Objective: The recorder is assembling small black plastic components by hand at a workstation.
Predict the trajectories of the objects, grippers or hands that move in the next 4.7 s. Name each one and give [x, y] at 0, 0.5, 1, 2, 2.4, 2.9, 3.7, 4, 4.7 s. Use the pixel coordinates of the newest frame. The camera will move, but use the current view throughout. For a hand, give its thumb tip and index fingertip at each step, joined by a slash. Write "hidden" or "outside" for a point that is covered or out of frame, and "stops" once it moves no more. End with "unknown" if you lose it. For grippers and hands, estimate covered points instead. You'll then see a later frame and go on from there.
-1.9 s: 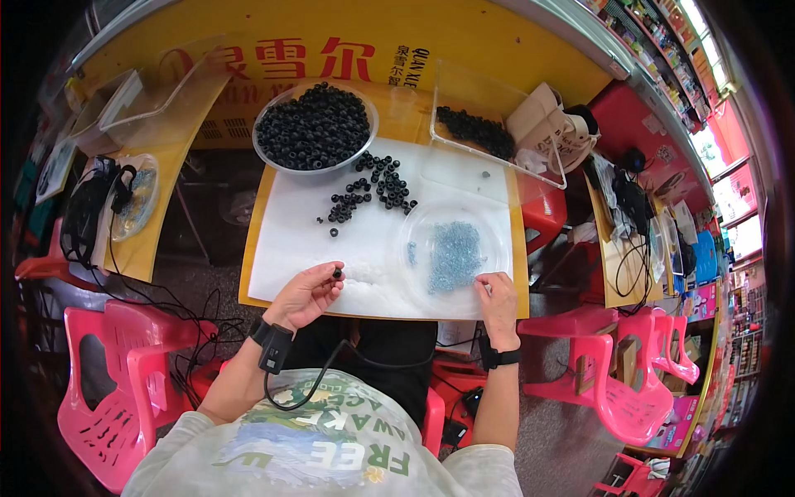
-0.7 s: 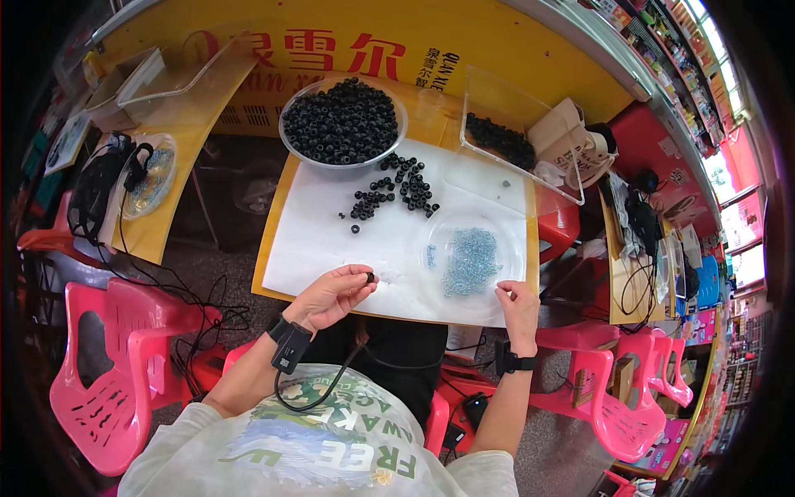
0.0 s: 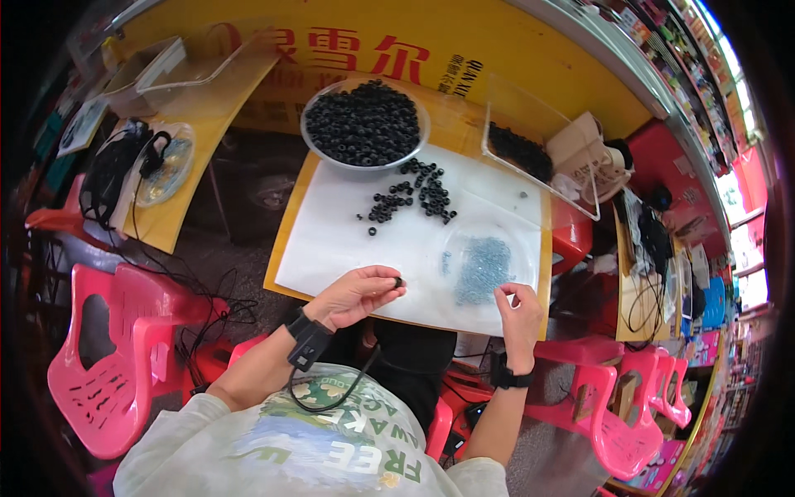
black plastic ring: [397, 282] [393, 283] [378, 275] [350, 259] [365, 264] [368, 271] [431, 217] hidden hidden
black plastic ring: [371, 231] [371, 231] [371, 231] [371, 231] [371, 231] [371, 231] [371, 231] [371, 231] [371, 255]
small black plastic insert: [359, 216] [359, 216] [359, 216] [365, 242] [370, 266] hidden hidden hidden hidden
left hand: [390, 281]/[396, 275] [385, 280]/[395, 275] [374, 291]/[386, 288] [340, 258]/[347, 250] [356, 264]/[363, 256] [362, 268]/[368, 260] [361, 260]/[379, 263] [347, 258]/[357, 256] [362, 257]/[369, 251]
right hand: [497, 294]/[502, 292] [400, 295]/[406, 288] [375, 298]/[380, 289] [364, 247]/[365, 236] [371, 276]/[374, 266] [370, 283]/[377, 269] [440, 225]/[439, 205] [413, 221]/[416, 207] [376, 264]/[378, 251]

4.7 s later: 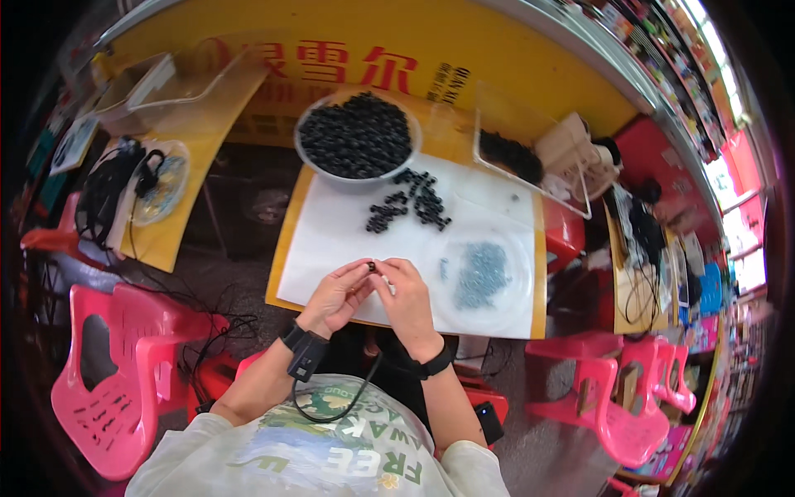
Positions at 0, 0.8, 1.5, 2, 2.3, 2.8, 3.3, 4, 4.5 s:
black plastic ring: [371, 266] [389, 281] [396, 296] [370, 286] [363, 285] [380, 273] [382, 275] [383, 293] [379, 300]
left hand: [362, 268]/[368, 261] [381, 280]/[388, 273] [391, 296]/[397, 288] [361, 288]/[368, 280] [355, 287]/[360, 279] [371, 274]/[377, 266] [374, 277]/[382, 267] [376, 290]/[393, 274] [371, 297]/[392, 281]
right hand: [377, 275]/[379, 262] [497, 312]/[501, 308] [402, 304]/[410, 300] [395, 245]/[396, 233] [391, 233]/[390, 228] [399, 276]/[395, 266] [390, 285]/[392, 275] [382, 303]/[380, 283] [377, 310]/[374, 290]

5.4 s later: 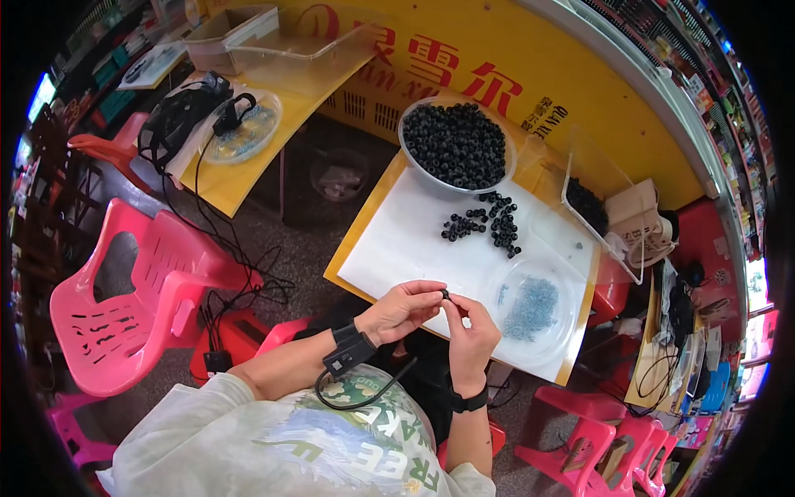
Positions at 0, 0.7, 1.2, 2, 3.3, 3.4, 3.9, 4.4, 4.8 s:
black plastic ring: [445, 293] [442, 298] [441, 309] [496, 264] hidden hidden hidden hidden hidden
left hand: [435, 295]/[442, 286] [432, 300]/[439, 292] [434, 301]/[443, 294] [433, 275]/[446, 287] [432, 292]/[438, 286] stops
right hand: [449, 305]/[456, 294] [444, 306]/[445, 303] [436, 320]/[440, 296] [500, 272]/[499, 255] [525, 340]/[528, 335] [537, 348]/[540, 343] [533, 346]/[537, 341] [533, 349]/[541, 341] [541, 347]/[544, 341]

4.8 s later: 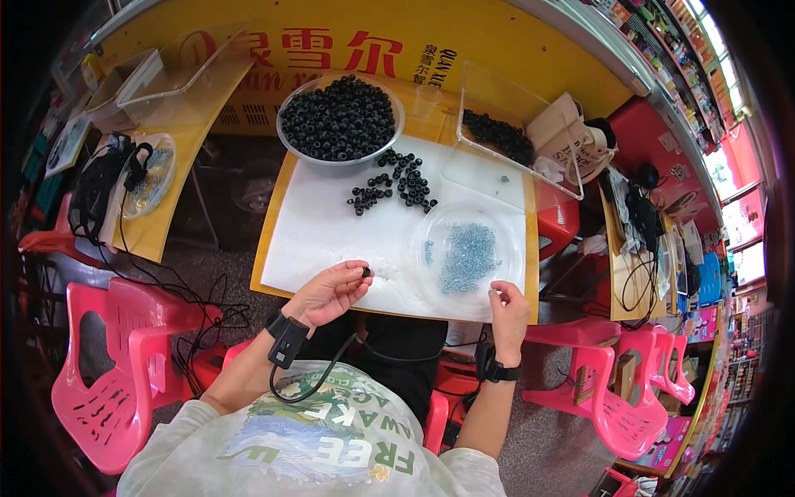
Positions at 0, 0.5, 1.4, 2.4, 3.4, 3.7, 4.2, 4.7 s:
black plastic ring: [375, 272] [388, 274] [371, 264] [342, 255] [362, 266] [362, 286] [404, 213] hidden
small black plastic insert: hidden hidden hidden [376, 225] [365, 268] hidden hidden hidden
right hand: [494, 293]/[496, 286] [468, 280]/[467, 269] [377, 278]/[375, 258] [379, 228]/[380, 222] [365, 278]/[371, 264] [358, 298]/[357, 276] [412, 224]/[409, 207] [366, 215]/[370, 207]

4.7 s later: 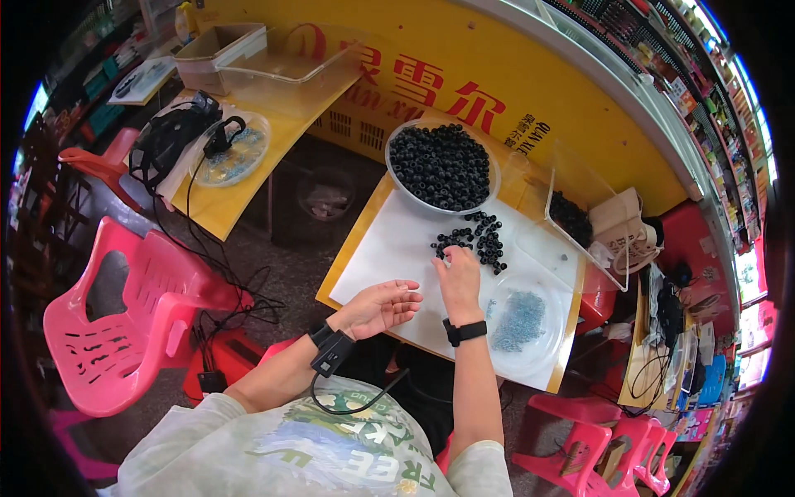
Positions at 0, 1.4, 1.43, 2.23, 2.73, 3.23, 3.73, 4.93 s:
black plastic ring: hidden [430, 311] [430, 311] [434, 313] [455, 314] [437, 302] [408, 286] [426, 290]
left hand: [403, 287]/[416, 287] [425, 309]/[431, 304] [425, 310]/[431, 304] [427, 310]/[435, 306] [447, 312]/[454, 306] [427, 302]/[433, 297] [399, 285]/[406, 279] [417, 289]/[425, 283]
right hand: [441, 260]/[446, 254] [524, 356]/[526, 354] [525, 356]/[526, 354] [527, 347]/[528, 342] [466, 319]/[470, 309] [438, 315]/[442, 303] [453, 253]/[455, 251] [432, 301]/[435, 291]

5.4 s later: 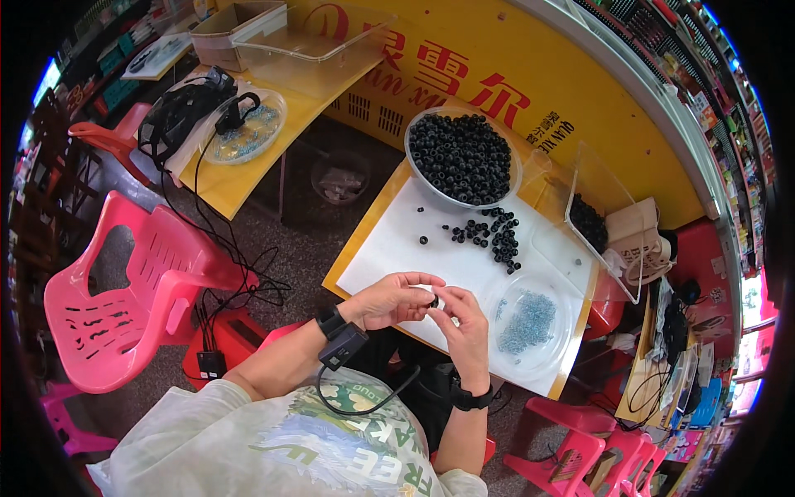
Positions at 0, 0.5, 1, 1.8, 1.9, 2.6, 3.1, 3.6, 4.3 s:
black plastic ring: [434, 301] [493, 281] hidden hidden hidden hidden hidden hidden hidden
black plastic ring: [424, 240] [424, 240] [445, 249] [466, 283] [467, 288] [468, 285] [468, 285] [478, 307] [505, 338]
left hand: [430, 294]/[441, 284] [440, 283]/[448, 281] [419, 245]/[416, 232] [420, 257]/[430, 255] [419, 261]/[428, 260] [418, 263]/[426, 261] [417, 264]/[426, 261] [426, 285]/[431, 281] [447, 311]/[451, 310]
right hand: [433, 312]/[439, 294] [492, 293]/[494, 279] [533, 442]/[513, 427] [581, 403]/[569, 396] [568, 369]/[574, 364] [535, 372]/[532, 373] [524, 375]/[513, 384] [538, 344]/[544, 339] [540, 341]/[544, 337]

